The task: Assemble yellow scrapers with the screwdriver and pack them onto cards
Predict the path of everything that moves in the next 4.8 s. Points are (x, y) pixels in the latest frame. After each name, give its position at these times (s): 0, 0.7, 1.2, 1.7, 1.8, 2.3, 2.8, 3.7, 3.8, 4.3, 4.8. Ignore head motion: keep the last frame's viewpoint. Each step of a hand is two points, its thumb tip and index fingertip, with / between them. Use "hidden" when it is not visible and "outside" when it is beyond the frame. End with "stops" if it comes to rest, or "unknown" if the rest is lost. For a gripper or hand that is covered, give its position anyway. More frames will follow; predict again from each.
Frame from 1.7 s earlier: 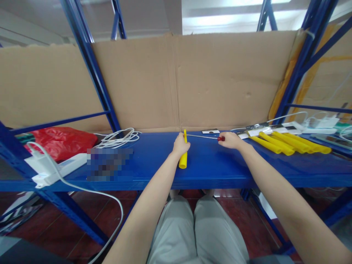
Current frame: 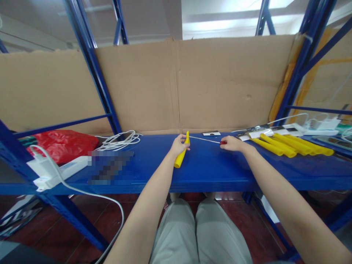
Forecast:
left hand: (190, 145)/(187, 138) (189, 145)/(187, 137) (189, 145)/(188, 137) (189, 145)/(188, 138) (189, 145)/(188, 138) (189, 145)/(188, 138) (189, 145)/(188, 138) (190, 146)/(190, 139) (191, 146)/(191, 138) (193, 147)/(194, 139) (195, 148)/(196, 140)
right hand: (222, 146)/(222, 148) (222, 146)/(222, 147) (222, 147)/(222, 148) (224, 147)/(222, 147) (225, 148)/(222, 147) (223, 148)/(219, 148) (220, 147)/(215, 145) (192, 137)/(190, 139) (192, 137)/(191, 139) (194, 138)/(194, 139) (195, 139)/(195, 140)

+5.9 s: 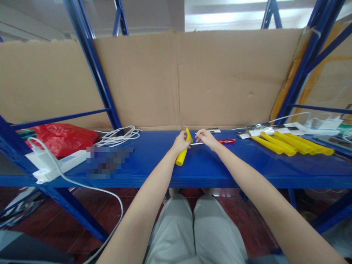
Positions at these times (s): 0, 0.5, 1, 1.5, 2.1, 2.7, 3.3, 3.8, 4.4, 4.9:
tiny silver screw: hidden (197, 136) (198, 137) (225, 125) hidden hidden hidden hidden hidden hidden
left hand: (190, 142)/(188, 132) (189, 141)/(187, 133) (189, 141)/(188, 133) (190, 142)/(188, 133) (191, 142)/(190, 134) (193, 143)/(191, 134) (193, 143)/(191, 134) (193, 143)/(191, 135) (193, 142)/(194, 132) (192, 144)/(196, 134)
right hand: (196, 134)/(197, 134) (197, 134)/(197, 134) (198, 137)/(197, 138) (225, 124)/(222, 124) (217, 137)/(218, 136) (216, 136)/(216, 135) (216, 132)/(214, 132) (218, 133)/(217, 132) (194, 126)/(195, 131) (197, 132)/(198, 135)

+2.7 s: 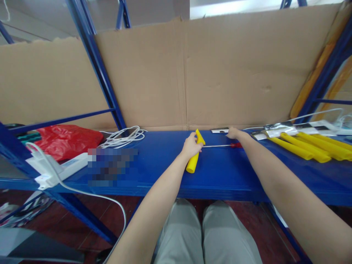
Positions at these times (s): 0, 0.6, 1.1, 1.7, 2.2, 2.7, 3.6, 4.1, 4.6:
yellow T-shaped scraper handle: (195, 153) (194, 152) (194, 153) (193, 151) (194, 152) (197, 141) (191, 149) stops
left hand: (202, 145)/(200, 135) (202, 144)/(200, 134) (202, 144)/(200, 135) (202, 144)/(202, 133) (200, 146)/(205, 135) (198, 142)/(208, 136) (197, 146)/(204, 140) stops
right hand: (226, 136)/(226, 135) (227, 132)/(224, 132) (229, 133)/(227, 132) (203, 126)/(204, 132) (207, 132)/(207, 136) (207, 135)/(211, 136) (222, 129)/(227, 129) unknown

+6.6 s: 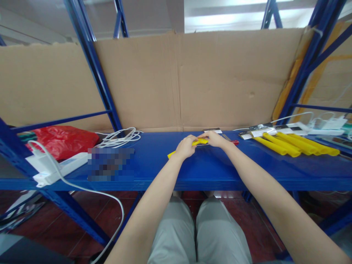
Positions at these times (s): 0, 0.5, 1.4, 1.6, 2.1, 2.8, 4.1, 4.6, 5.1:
small yellow clamp plate: hidden hidden (203, 140) (203, 139) (201, 138) (211, 132) (207, 137) stops
right hand: (204, 140)/(194, 140) (208, 140)/(195, 139) (209, 140)/(197, 140) (207, 139)/(197, 140) (203, 137)/(200, 139) (212, 131)/(209, 130) (210, 140)/(205, 144) (211, 141)/(205, 142) (207, 135)/(204, 137)

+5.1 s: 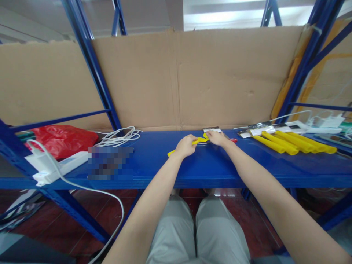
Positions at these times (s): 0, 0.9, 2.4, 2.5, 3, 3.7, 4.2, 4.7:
yellow T-shaped scraper handle: (187, 146) (189, 141) (188, 135) (186, 136) (184, 143) (185, 141) (186, 140) (187, 137)
left hand: (195, 144)/(199, 139) (193, 142)/(196, 133) (190, 134)/(190, 127) (188, 135)/(187, 129) (187, 140)/(184, 135) (188, 146)/(187, 139) (187, 144)/(185, 136) (188, 142)/(187, 135)
right hand: (207, 134)/(203, 135) (202, 132)/(197, 128) (207, 124)/(205, 124) (206, 126)/(204, 126) (205, 128)/(204, 128) (208, 131)/(208, 131) (223, 141)/(221, 143) (226, 142)/(221, 144)

